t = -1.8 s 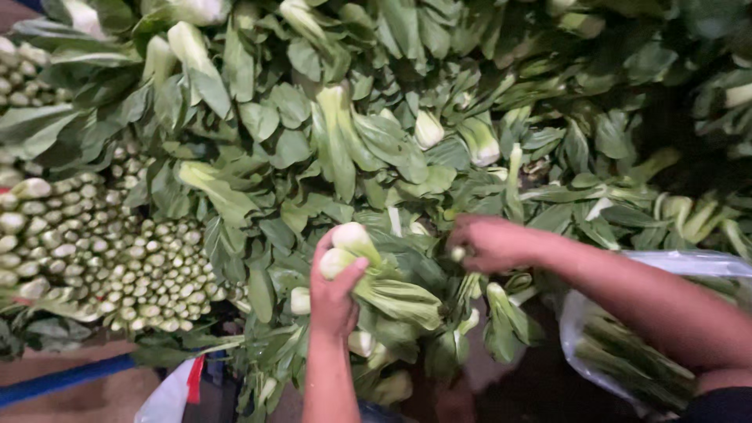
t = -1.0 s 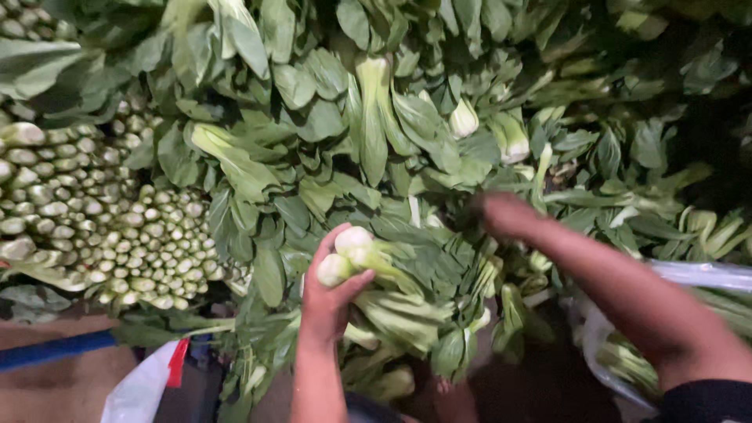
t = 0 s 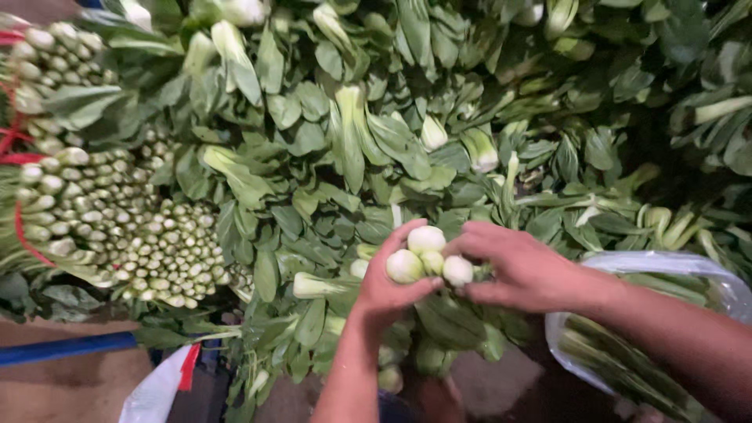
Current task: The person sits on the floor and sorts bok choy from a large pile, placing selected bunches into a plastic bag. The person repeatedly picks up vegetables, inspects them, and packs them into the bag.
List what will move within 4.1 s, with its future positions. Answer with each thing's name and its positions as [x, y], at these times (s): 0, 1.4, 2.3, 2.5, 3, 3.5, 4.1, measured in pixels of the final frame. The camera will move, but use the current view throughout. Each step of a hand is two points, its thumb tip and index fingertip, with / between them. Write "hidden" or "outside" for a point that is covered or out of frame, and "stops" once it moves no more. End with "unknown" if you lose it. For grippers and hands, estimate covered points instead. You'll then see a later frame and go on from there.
bunch of bok choy: [429, 273] [469, 271] [512, 239] [501, 255] [489, 295] [496, 287] [542, 299]
left hand: [435, 284]/[421, 221] [465, 261]/[452, 194] [518, 263]/[468, 193] [508, 257]/[448, 198] [480, 257]/[483, 210] [491, 261]/[497, 219] [538, 317]/[526, 217]
right hand: [466, 289]/[447, 251] [608, 221]/[620, 195] [530, 242]/[560, 206] [535, 242]/[533, 217] [686, 242]/[677, 231] outside outside

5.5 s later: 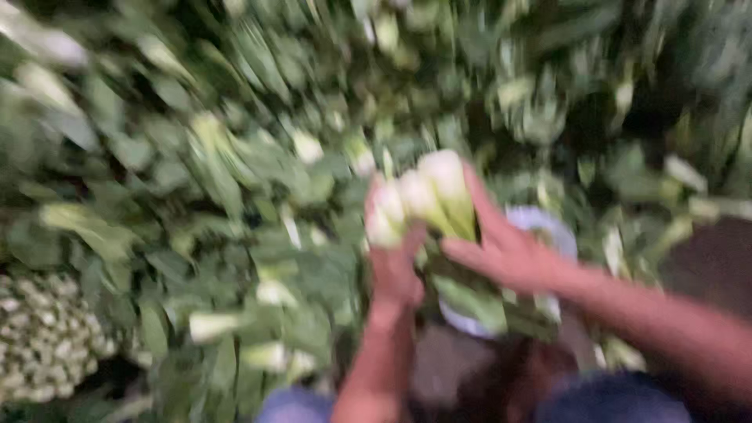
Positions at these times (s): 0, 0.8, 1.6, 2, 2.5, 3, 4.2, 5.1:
clear plastic bag: [517, 270] [511, 266] [511, 271] [508, 272] [508, 270] [508, 274] [501, 277] [493, 275]
bunch of bok choy: [432, 217] [481, 295] [474, 309] [475, 312] [481, 295] [477, 291] [480, 277] [475, 281]
left hand: [424, 223]/[384, 178] [450, 297]/[437, 294] [445, 322]/[435, 309] [445, 320]/[436, 305] [444, 317]/[442, 299] [444, 310]/[439, 300] [440, 243]/[441, 238] [436, 244]/[436, 242]
right hand: [442, 246]/[457, 162] [498, 326]/[487, 257] [488, 312]/[466, 277] [484, 316]/[463, 280] [480, 304]/[466, 273] [486, 312]/[459, 262] [485, 263]/[462, 234] [471, 251]/[462, 232]

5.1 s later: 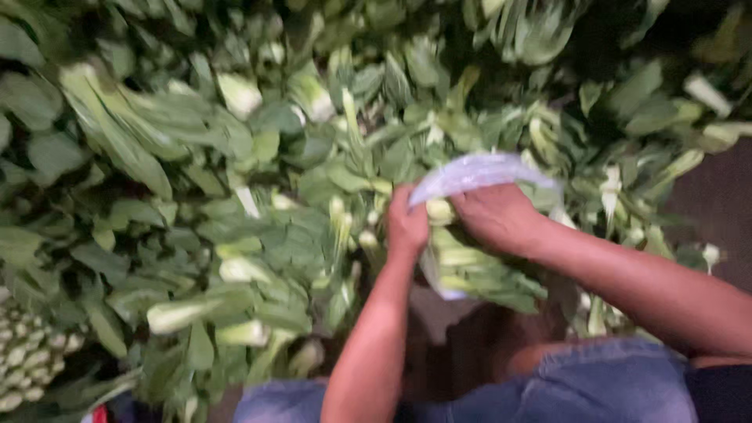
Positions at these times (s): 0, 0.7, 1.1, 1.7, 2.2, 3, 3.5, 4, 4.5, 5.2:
clear plastic bag: [484, 223] [489, 221] [477, 228] [495, 241] [493, 236] [491, 251] [448, 284] [437, 321] [449, 323] [423, 336]
bunch of bok choy: [464, 241] [475, 253] [486, 246] hidden hidden hidden hidden hidden hidden hidden
left hand: [419, 196]/[419, 193] [423, 199]/[424, 184] [425, 235]/[405, 223] [427, 282]/[421, 281] [430, 285]/[419, 277] [446, 288]/[439, 282] [378, 244]/[377, 234] [412, 273]/[418, 263] [457, 349]/[469, 334] [387, 307]/[379, 260]
right hand: [458, 208]/[448, 184] [430, 242]/[430, 187] [493, 209]/[481, 186] [572, 250]/[583, 248] [450, 292]/[424, 268] [488, 199]/[487, 180] [488, 304]/[477, 288] [538, 236]/[538, 215] [538, 269]/[523, 248] [326, 246]/[319, 216]

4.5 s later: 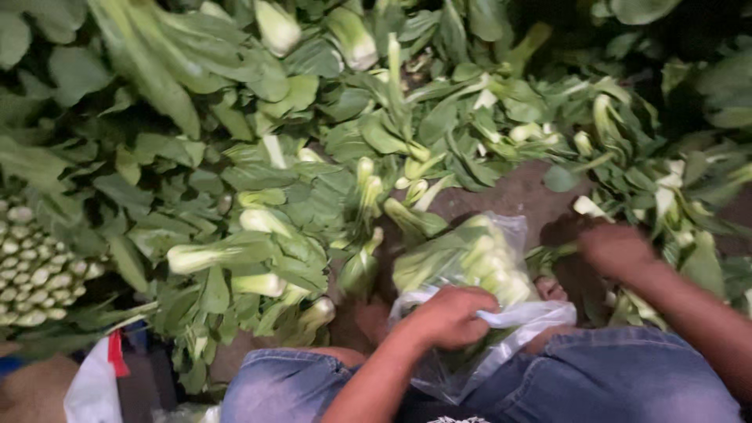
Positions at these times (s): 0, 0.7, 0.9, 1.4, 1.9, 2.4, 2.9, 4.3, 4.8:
clear plastic bag: [476, 300] [458, 314] [410, 294] stops
bunch of bok choy: hidden [360, 192] [272, 186] [245, 218] [251, 231] [233, 213] [227, 234] [172, 261] [201, 248]
left hand: [480, 325]/[494, 313] [423, 278]/[420, 229] [308, 220]/[272, 172] [252, 212]/[224, 197] [265, 225]/[239, 189] [234, 222]/[215, 179] [186, 222]/[160, 174] [176, 270]/[139, 198] [224, 262]/[186, 193]
right hand: [574, 258]/[561, 234] [361, 206]/[356, 173] [298, 211]/[302, 193] [374, 250]/[376, 229] [333, 226]/[304, 203] [252, 212]/[218, 166] [262, 194]/[243, 160] [366, 168]/[347, 156] [213, 239]/[191, 195]

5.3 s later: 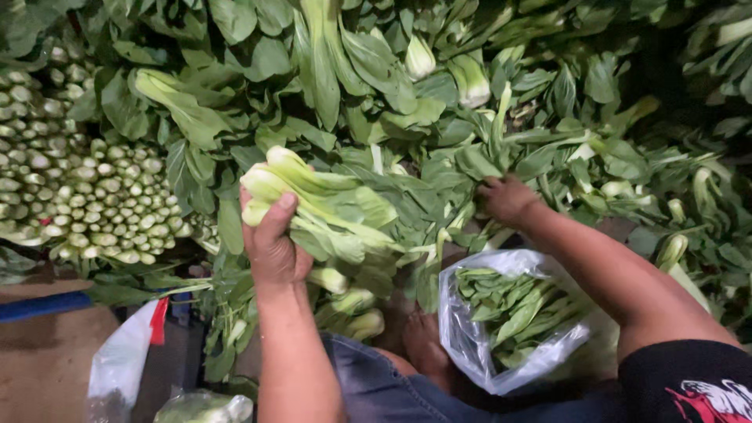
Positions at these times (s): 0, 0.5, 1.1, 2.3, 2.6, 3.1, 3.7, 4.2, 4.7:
bunch of bok choy: [311, 206] [339, 198] [350, 213] [319, 252] [319, 238] [349, 208] [314, 223] [322, 221] [344, 223]
left hand: [289, 199]/[269, 163] [346, 198]/[295, 149] [339, 224]/[317, 167] [259, 246]/[262, 165] [270, 240]/[274, 146] [336, 215]/[287, 133] [255, 216]/[241, 149] [274, 213]/[256, 149] [305, 217]/[280, 146]
right hand: [480, 214]/[473, 200] [452, 146]/[440, 91] [358, 228]/[371, 160] [459, 98]/[493, 68] [495, 84]/[501, 41] [373, 204]/[365, 158] [460, 214]/[459, 210] [488, 181]/[482, 164] [506, 250]/[489, 234]

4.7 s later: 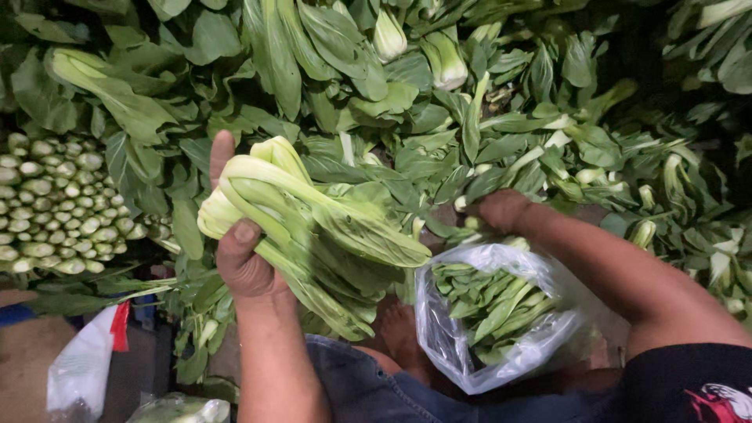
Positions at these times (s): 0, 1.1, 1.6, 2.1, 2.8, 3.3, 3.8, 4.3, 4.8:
bunch of bok choy: [303, 229] [297, 213] [306, 192] [384, 162] [475, 115] [449, 141] [431, 135] [401, 169] [415, 165]
small bok choy head: hidden hidden hidden hidden hidden [702, 34] [742, 82] [672, 139] [532, 52]
left hand: [255, 227]/[225, 142] [262, 237]/[220, 142] [299, 210]/[220, 131] [393, 176]/[315, 112] [475, 113]/[494, 86] [444, 140]/[462, 123] [423, 138]/[450, 122] [399, 172]/[387, 115] [412, 147]/[409, 100]
right hand: [480, 237]/[463, 221] [451, 184]/[439, 162] [349, 158]/[350, 94] [414, 116]/[402, 98] [525, 97]/[514, 81] [696, 58]/outside [740, 89]/[730, 52] [685, 146]/[706, 128] [527, 61]/[541, 29]

